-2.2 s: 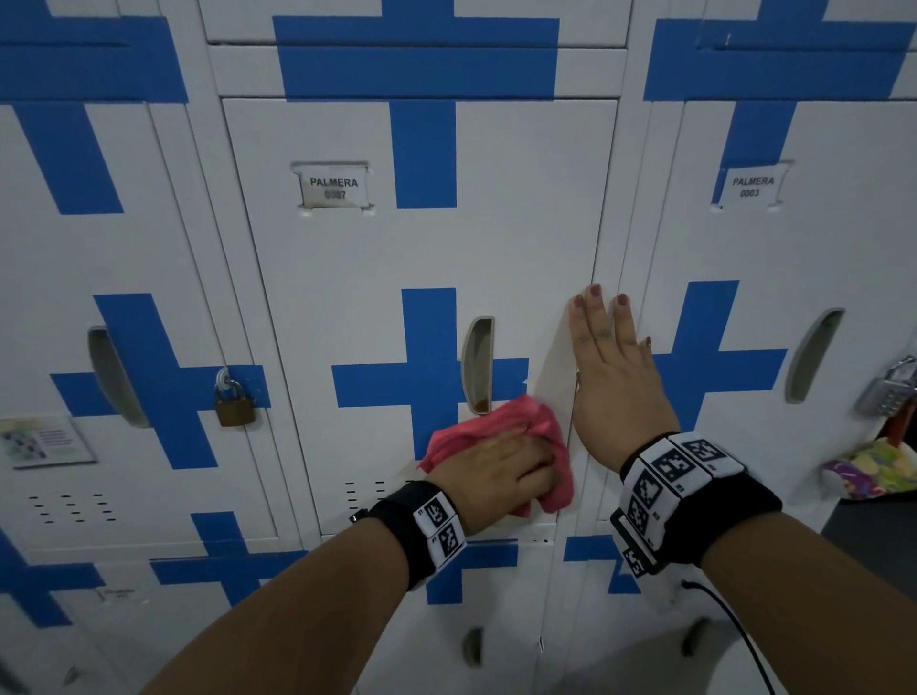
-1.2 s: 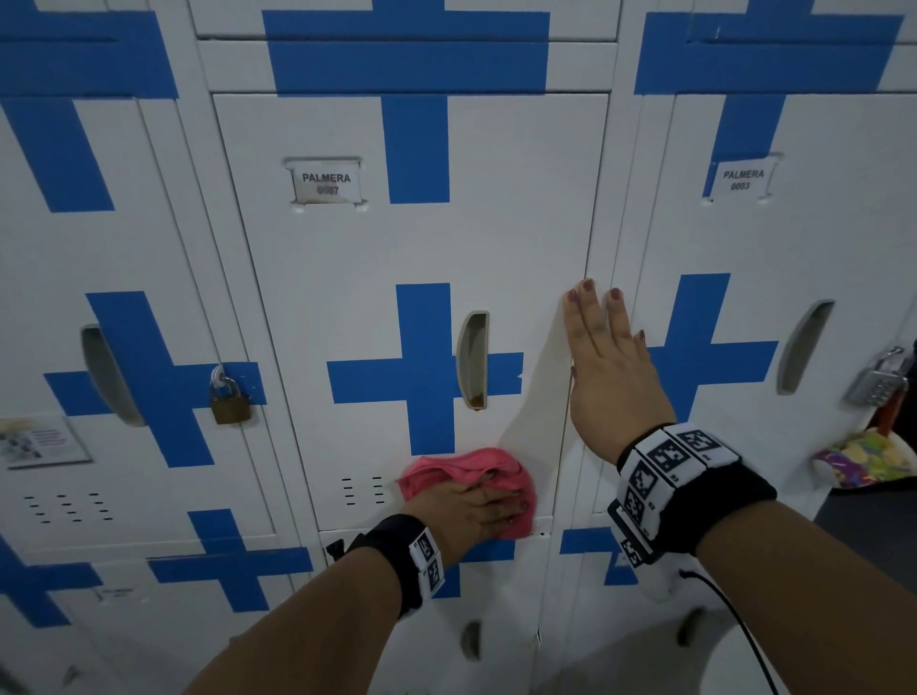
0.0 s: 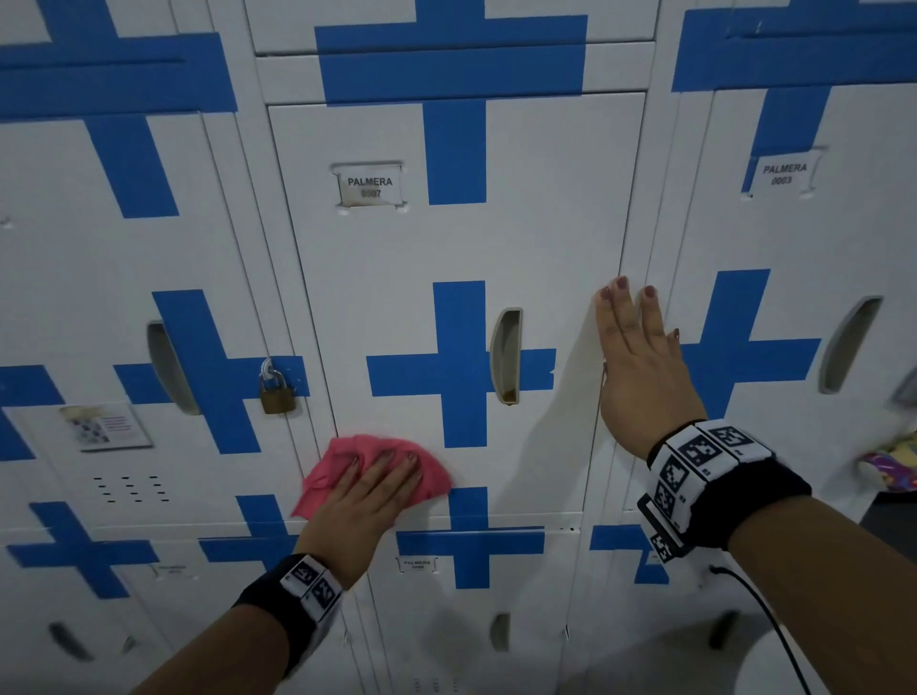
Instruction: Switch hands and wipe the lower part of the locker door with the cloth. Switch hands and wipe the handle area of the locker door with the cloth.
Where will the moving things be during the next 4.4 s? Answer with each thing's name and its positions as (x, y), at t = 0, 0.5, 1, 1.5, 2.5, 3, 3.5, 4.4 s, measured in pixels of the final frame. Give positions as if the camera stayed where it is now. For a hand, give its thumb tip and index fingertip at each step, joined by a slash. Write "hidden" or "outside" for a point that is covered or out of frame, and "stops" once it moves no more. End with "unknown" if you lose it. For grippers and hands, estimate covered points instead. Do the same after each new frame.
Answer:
pink cloth: (370, 473) (422, 490) (458, 486) (451, 452) (513, 501) (534, 457) (498, 381) (517, 358)
left hand: (356, 556)/(415, 462) (466, 514)/(420, 451) (496, 514)/(456, 445) (472, 475)/(466, 408) (503, 437)/(520, 435) (448, 380)/(471, 377) (442, 385)/(439, 306) (457, 390)/(438, 306)
right hand: (623, 373)/(612, 290) (624, 374)/(612, 290) (623, 374)/(614, 289) (627, 375)/(614, 290) (529, 438)/(523, 441) (536, 387)/(522, 396) (507, 343)/(494, 327) (473, 406)/(497, 321)

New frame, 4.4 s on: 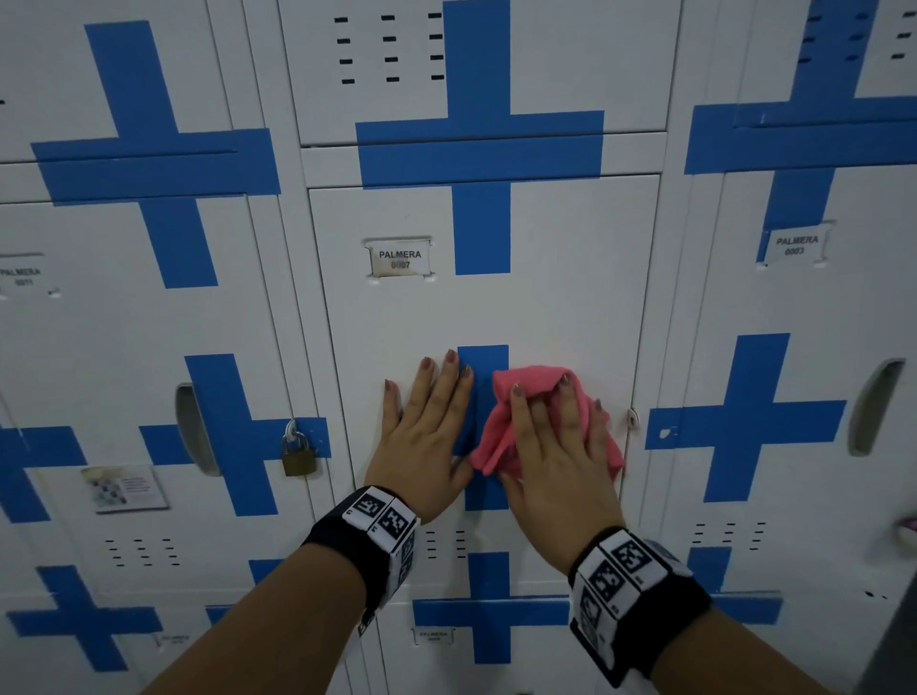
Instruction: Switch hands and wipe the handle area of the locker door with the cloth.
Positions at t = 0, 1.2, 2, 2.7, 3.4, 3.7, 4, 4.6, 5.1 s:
pink cloth: (542, 421) (542, 430) (536, 467) (524, 477) (518, 473) (521, 481) (508, 465) (519, 481) (527, 502)
right hand: (497, 469)/(521, 385) (515, 478)/(515, 392) (528, 531)/(520, 436) (530, 515)/(525, 429) (520, 510)/(506, 422) (528, 508)/(517, 419) (492, 488)/(528, 401) (513, 524)/(503, 424) (511, 499)/(514, 421)

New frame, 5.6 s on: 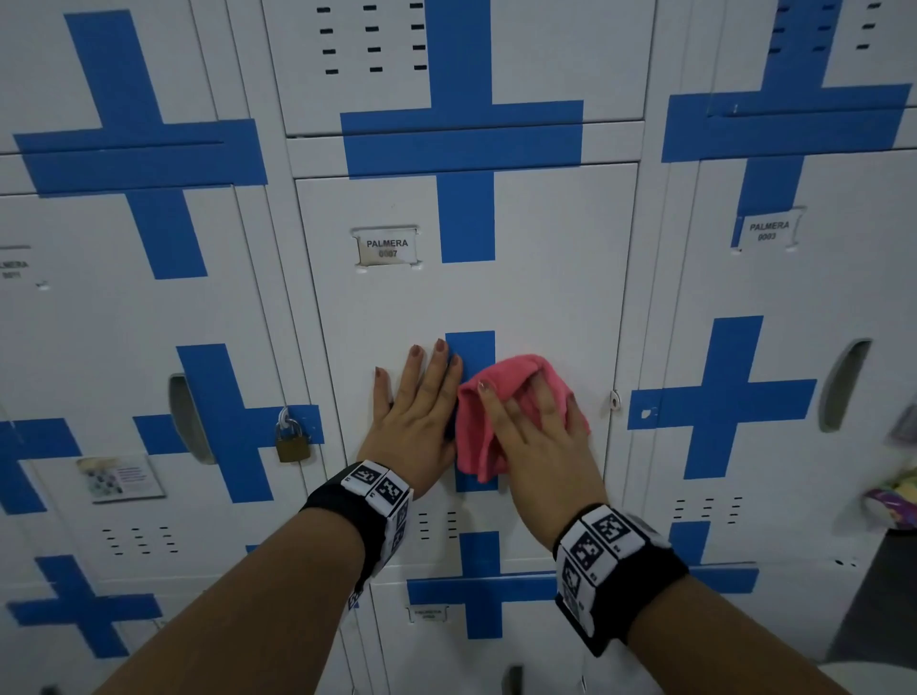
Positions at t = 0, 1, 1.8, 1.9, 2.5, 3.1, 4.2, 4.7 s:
pink cloth: (513, 410) (535, 389) (531, 478) (532, 486) (526, 508) (505, 406) (498, 465) (496, 470)
right hand: (505, 459)/(486, 382) (509, 440)/(527, 357) (523, 533)/(525, 450) (519, 549)/(516, 461) (521, 600)/(486, 492) (456, 435)/(519, 350) (491, 512)/(489, 417) (487, 515)/(500, 427)

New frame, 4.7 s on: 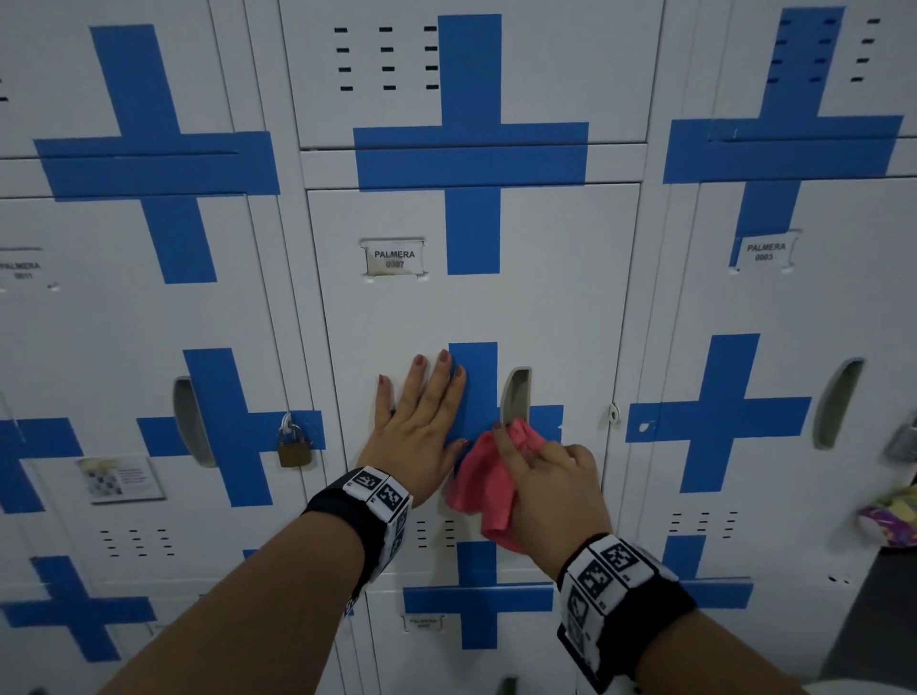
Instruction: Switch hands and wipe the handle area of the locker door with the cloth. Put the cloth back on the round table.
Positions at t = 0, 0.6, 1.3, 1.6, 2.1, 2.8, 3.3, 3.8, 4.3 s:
pink cloth: (496, 480) (498, 526) (535, 459) (530, 477) (484, 385) (475, 494) (519, 623) outside outside
left hand: (465, 436)/(452, 363) (464, 436)/(452, 364) (460, 439)/(454, 364) (457, 452)/(453, 383) (447, 476)/(447, 403) (443, 492)/(452, 448) (497, 522)/(491, 463) (596, 660)/(585, 556) outside
right hand: (486, 524)/(500, 437) (525, 594)/(515, 498) (534, 507)/(535, 433) (534, 525)/(534, 451) (478, 433)/(480, 358) (485, 535)/(461, 465) (518, 541)/(499, 542) (580, 601)/(583, 515) outside

